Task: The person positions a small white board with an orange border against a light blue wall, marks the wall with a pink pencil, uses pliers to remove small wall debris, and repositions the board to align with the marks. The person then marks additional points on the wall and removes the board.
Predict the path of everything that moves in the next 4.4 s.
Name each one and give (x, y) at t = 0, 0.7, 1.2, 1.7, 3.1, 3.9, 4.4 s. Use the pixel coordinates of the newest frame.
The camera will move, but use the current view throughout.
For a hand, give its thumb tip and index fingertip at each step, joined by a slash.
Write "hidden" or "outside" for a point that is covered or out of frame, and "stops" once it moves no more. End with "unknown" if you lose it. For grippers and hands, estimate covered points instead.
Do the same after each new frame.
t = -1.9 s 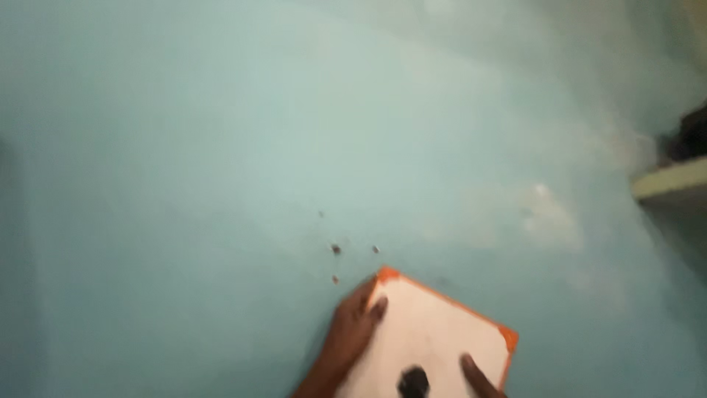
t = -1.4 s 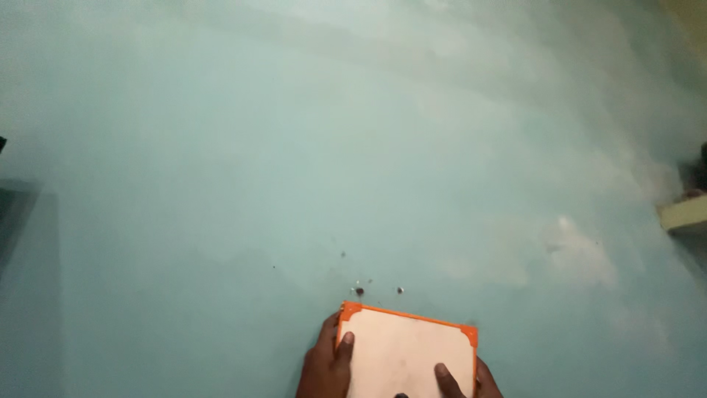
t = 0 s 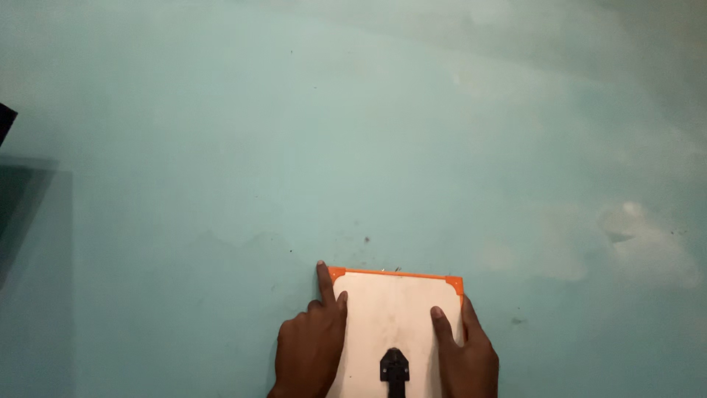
left hand: (342, 303)/(318, 264) (346, 312)/(312, 269) (344, 319)/(307, 280) (349, 326)/(306, 290) (309, 375)/(305, 337) (336, 308)/(317, 314) (336, 316)/(327, 319)
right hand: (436, 308)/(463, 294) (439, 321)/(456, 302) (447, 318)/(466, 305) (448, 321)/(468, 303) (445, 365)/(464, 329) (443, 345)/(470, 332) (445, 344)/(471, 329)

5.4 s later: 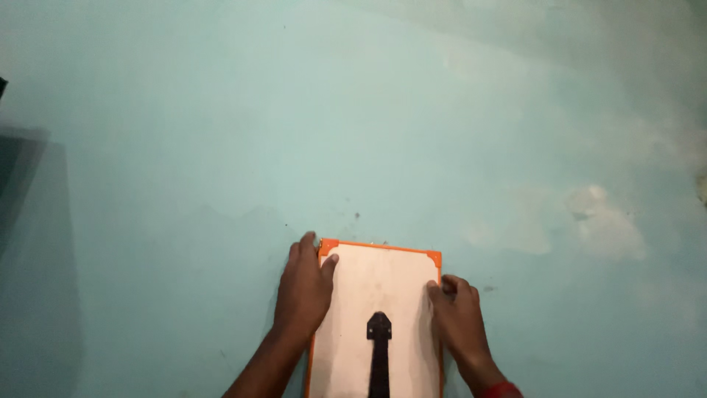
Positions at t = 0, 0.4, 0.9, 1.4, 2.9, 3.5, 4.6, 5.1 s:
white board with orange border: (378, 326) (375, 325) (370, 325) (365, 332) (370, 322) (374, 317) (383, 302) (383, 298)
left hand: (332, 259)/(310, 238) (327, 258)/(312, 246) (322, 258)/(306, 255) (318, 250)/(309, 250) (318, 267)/(297, 251) (318, 285)/(292, 265) (325, 307)/(300, 270) (315, 287)/(295, 271)
right hand: (431, 283)/(446, 280) (429, 277)/(442, 267) (424, 275)/(433, 270) (430, 277)/(434, 271) (430, 281)/(430, 272) (420, 296)/(432, 288) (418, 328)/(427, 327) (436, 357)/(459, 313)

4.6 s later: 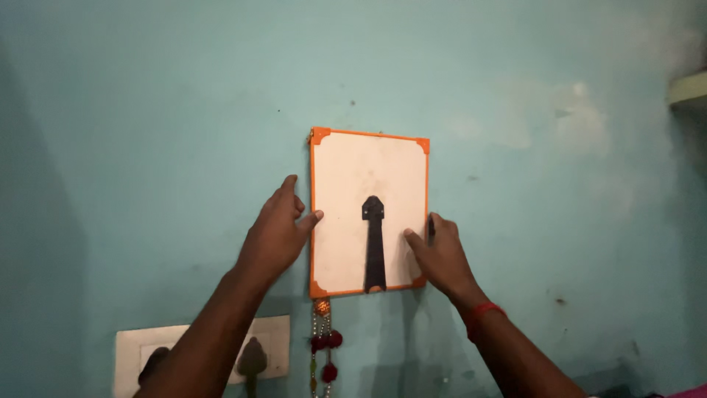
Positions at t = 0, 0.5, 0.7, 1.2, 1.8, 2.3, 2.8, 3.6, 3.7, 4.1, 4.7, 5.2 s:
white board with orange border: (370, 211) (370, 207) (365, 225) (365, 225) (365, 225) (365, 225) (365, 225) (365, 225) (365, 225) (366, 217) (369, 209) (349, 259)
pink pencil: hidden hidden outside outside outside outside outside (444, 306) (422, 253) (432, 183) (388, 161) (356, 202)
left hand: (319, 212)/(291, 176) (309, 193)/(286, 177) (266, 198)/(240, 186) (440, 312)/(438, 304) outside outside outside (447, 288)/(441, 289) (423, 248)/(419, 252) (339, 154)/(327, 137) (297, 167)/(270, 120) (328, 217)/(336, 149)
right hand: (408, 232)/(415, 232) (423, 257)/(446, 219) (441, 274)/(457, 233) (545, 369)/(537, 350) outside outside outside (467, 328)/(486, 332) (444, 282)/(467, 291) (406, 178)/(412, 179) (369, 166)/(373, 150) (349, 206)/(346, 170)

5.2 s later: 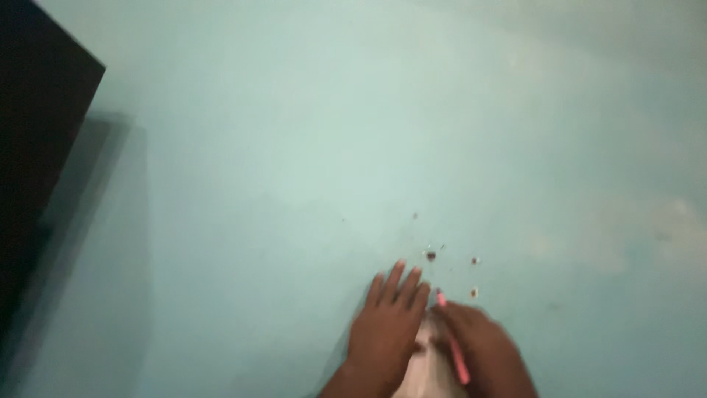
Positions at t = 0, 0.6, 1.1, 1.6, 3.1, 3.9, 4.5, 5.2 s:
white board with orange border: (425, 374) outside outside outside (418, 323) (421, 309) (419, 314) (422, 316)
pink pencil: (453, 337) (442, 320) (439, 340) (425, 354) (449, 266) (470, 250) (550, 280) (538, 240)
left hand: (420, 346)/(427, 278) (405, 329)/(399, 299) (405, 347)/(392, 324) (391, 340)/(394, 330) (425, 245)/(412, 244) (436, 236)/(412, 234) (432, 235)/(406, 236) (436, 236)/(413, 235)
right hand: (440, 335)/(436, 297) (425, 328)/(434, 297) (424, 333)/(427, 313) (425, 347)/(417, 324) (443, 264)/(439, 239) (456, 246)/(452, 227) (521, 264)/(512, 256) (541, 261)/(544, 263)

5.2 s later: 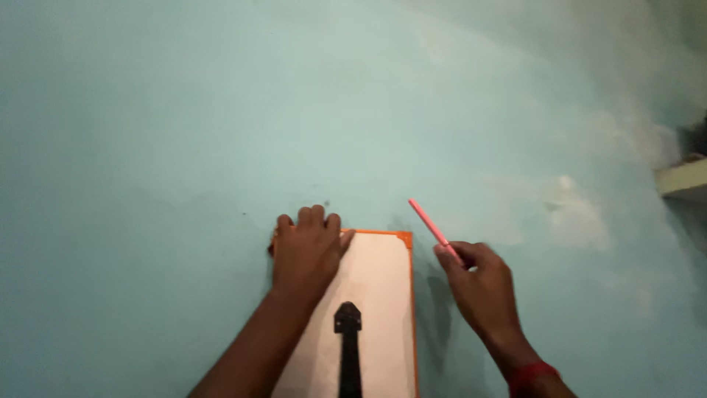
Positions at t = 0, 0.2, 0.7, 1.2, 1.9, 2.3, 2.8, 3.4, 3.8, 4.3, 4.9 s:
pink pencil: (435, 231) (442, 204) (411, 228) (434, 243) (396, 249) (354, 245) (358, 237) (360, 243) (357, 239) (359, 229) (358, 239)
left hand: (349, 234)/(326, 234) (349, 233)/(326, 236) (347, 231)/(323, 236) (352, 239)/(328, 242) (347, 229)/(321, 231) (345, 228)/(322, 233) (345, 231)/(323, 239) (339, 232)/(320, 243) (338, 232)/(317, 243) (333, 225)/(315, 235) (328, 229)/(315, 237)
right hand: (441, 251)/(446, 253) (430, 233)/(432, 241) (410, 255)/(424, 269) (413, 264)/(419, 267) (393, 255)/(394, 247) (376, 250)/(363, 232) (372, 245)/(364, 238) (371, 242)/(361, 238) (367, 243)/(357, 240) (364, 235)/(355, 234) (369, 238)/(359, 233)

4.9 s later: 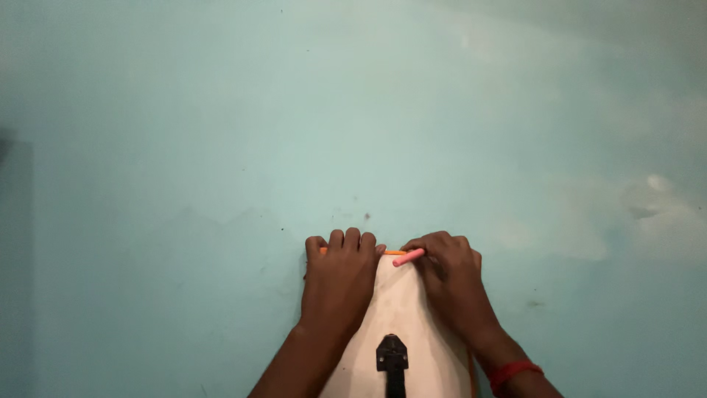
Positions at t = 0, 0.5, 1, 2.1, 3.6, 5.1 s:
white board with orange border: (391, 344) (392, 345) (396, 347) (403, 334) (386, 331) (411, 326)
pink pencil: (409, 258) (414, 265) (415, 269) (415, 283) (470, 358) hidden
left hand: (376, 248)/(362, 257) (375, 250)/(362, 254) (378, 255)/(362, 253) (372, 276)/(363, 242) (397, 366)/(389, 324) (372, 319)/(364, 282)
right hand: (421, 256)/(409, 251) (426, 263)/(414, 249) (423, 262)/(413, 248) (427, 274)/(416, 263) outside/(497, 380) (466, 316)/(470, 304)

